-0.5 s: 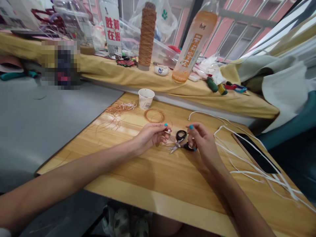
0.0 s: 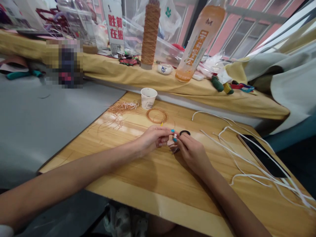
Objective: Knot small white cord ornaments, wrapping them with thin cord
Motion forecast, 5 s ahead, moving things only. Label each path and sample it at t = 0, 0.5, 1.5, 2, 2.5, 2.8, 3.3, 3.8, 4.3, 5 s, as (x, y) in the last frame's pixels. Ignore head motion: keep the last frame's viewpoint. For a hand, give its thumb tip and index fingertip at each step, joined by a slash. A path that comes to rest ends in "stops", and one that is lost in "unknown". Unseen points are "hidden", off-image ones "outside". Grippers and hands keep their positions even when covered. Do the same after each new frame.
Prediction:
small knotted white cord ornament: (174, 137) (186, 138) (185, 131) (176, 126) (167, 122) (163, 118) (164, 121) (166, 124) (164, 124) (168, 118)
black-handled scissors: (182, 139) (182, 139) (182, 139) (183, 144) (171, 151) (180, 143) (181, 142) (181, 141) (180, 145) (185, 139)
left hand: (174, 132)/(176, 136) (173, 131)/(174, 132) (183, 142)/(184, 141) (169, 122)/(171, 128) (161, 116)/(163, 119) (158, 110)/(161, 113) (161, 112)/(165, 116) (163, 116)/(167, 120) (164, 116)/(166, 118) (160, 113)/(161, 117)
right hand: (175, 139)/(176, 147) (183, 131)/(186, 146) (188, 130)/(180, 139) (193, 147)/(186, 141) (180, 156)/(177, 156) (181, 159)/(174, 158) (176, 147)/(184, 156) (176, 145)/(186, 155) (173, 151)/(186, 161) (183, 149)/(186, 152)

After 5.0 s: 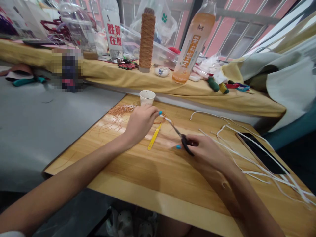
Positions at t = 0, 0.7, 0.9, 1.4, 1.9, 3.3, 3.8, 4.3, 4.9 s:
small knotted white cord ornament: (165, 118) (177, 131) (177, 132) (178, 134) (181, 135) (178, 136) (180, 137) (170, 118) (139, 88)
black-handled scissors: (182, 138) (179, 125) stops
left hand: (158, 113)/(159, 117) (175, 138)/(172, 136) (174, 139)/(173, 137) (168, 135)/(170, 137) (171, 139)/(172, 141) (173, 138)/(173, 142) (176, 136)/(177, 132) (166, 121)/(168, 126) (148, 95)/(149, 96)
right hand: (181, 148)/(184, 151) (180, 134)/(179, 120) (178, 135)/(179, 121) (179, 137)/(176, 138) (183, 138)/(180, 143) (182, 139)/(178, 145) (177, 133)/(168, 124) (167, 113)/(155, 105) (162, 118)/(165, 115)

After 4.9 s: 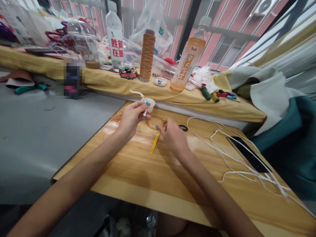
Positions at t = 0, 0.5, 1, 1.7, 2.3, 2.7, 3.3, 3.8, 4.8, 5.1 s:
small knotted white cord ornament: (143, 99) (156, 118) (162, 126) (159, 125) (160, 126) (165, 127) (167, 129) (163, 130) (166, 137) (164, 135)
slim yellow craft tool: (155, 143) (176, 141) (175, 143) (179, 140) (180, 144) (177, 146) (182, 152) (176, 145) (177, 149) (176, 148)
left hand: (151, 106)/(151, 106) (163, 125)/(163, 127) (168, 133)/(167, 137) (167, 131)/(167, 133) (170, 133)/(168, 138) (171, 139)/(170, 143) (174, 144)/(175, 143) (168, 142)/(169, 141) (171, 147)/(172, 148) (171, 144)/(171, 148)
right hand: (162, 125)/(165, 122) (179, 149)/(174, 147) (183, 148)/(176, 141) (184, 145)/(177, 138) (184, 147)/(177, 143) (183, 147)/(175, 147) (180, 148)/(174, 158) (182, 147)/(178, 147) (185, 153)/(178, 152) (182, 154)/(175, 148)

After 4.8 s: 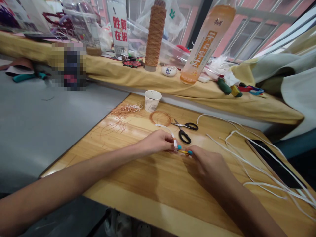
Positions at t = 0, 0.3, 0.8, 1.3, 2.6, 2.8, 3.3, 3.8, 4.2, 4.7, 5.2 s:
small knotted white cord ornament: (173, 137) (171, 135) (173, 134) (173, 145) (175, 141) (171, 142) (174, 142) (174, 146) (172, 147) (173, 147) (177, 149)
left hand: (178, 149)/(179, 151) (178, 146)/(178, 150) (179, 142)/(176, 150) (178, 139)/(176, 141) (178, 138)/(175, 140) (177, 137)/(173, 141) (177, 138)/(173, 143) (178, 141)/(174, 145) (180, 142)/(178, 147) (179, 141)/(177, 147) (177, 148)/(175, 148)
right hand: (194, 157)/(185, 155) (191, 158)/(182, 149) (194, 152)/(186, 147) (192, 156)/(183, 149) (188, 153)/(181, 147) (185, 156)/(179, 147) (187, 153)/(182, 146) (186, 152)/(181, 147) (188, 154)/(180, 149) (185, 152)/(181, 157) (185, 154)/(185, 154)

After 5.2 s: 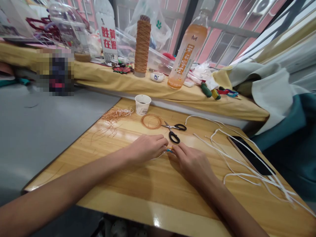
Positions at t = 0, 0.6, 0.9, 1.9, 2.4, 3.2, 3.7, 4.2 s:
small knotted white cord ornament: (166, 149) (172, 146) (172, 144) (173, 133) (169, 146) (164, 133) (165, 135) (169, 140)
slim yellow craft tool: (171, 149) (191, 143) (189, 147) (192, 147) (191, 147) (174, 146) (175, 148) (172, 152)
left hand: (166, 148)/(165, 148) (168, 146)/(173, 144) (172, 144)/(169, 141) (161, 123)/(165, 129) (172, 146)/(169, 149) (166, 138)/(167, 137) (167, 140)/(167, 139) (169, 146)/(169, 145)
right hand: (174, 152)/(174, 153) (176, 143)/(170, 151) (176, 145)/(171, 149) (183, 142)/(177, 137) (183, 144)/(178, 137) (179, 150)/(171, 138) (179, 151)/(173, 147) (175, 155)/(170, 156)

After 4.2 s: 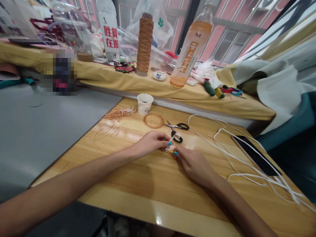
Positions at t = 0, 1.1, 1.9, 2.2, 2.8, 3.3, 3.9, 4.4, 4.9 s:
small knotted white cord ornament: (172, 140) (170, 138) (161, 143) (161, 144) (162, 143) (162, 142) (162, 143) (163, 140) (163, 140)
slim yellow craft tool: (175, 151) (179, 147) (174, 152) (171, 153) (172, 154) (171, 148) (172, 151) (173, 143) (172, 144)
left hand: (172, 145)/(172, 145) (171, 139)/(168, 138) (162, 132)/(163, 135) (163, 132)/(162, 135) stops
right hand: (178, 155)/(172, 155) (181, 150)/(176, 146) (175, 155)/(169, 150) (175, 156)/(172, 156) (175, 155)/(170, 154) (175, 152)/(169, 150) (174, 151)/(170, 152) (175, 146)/(170, 144) (175, 145)/(172, 143)

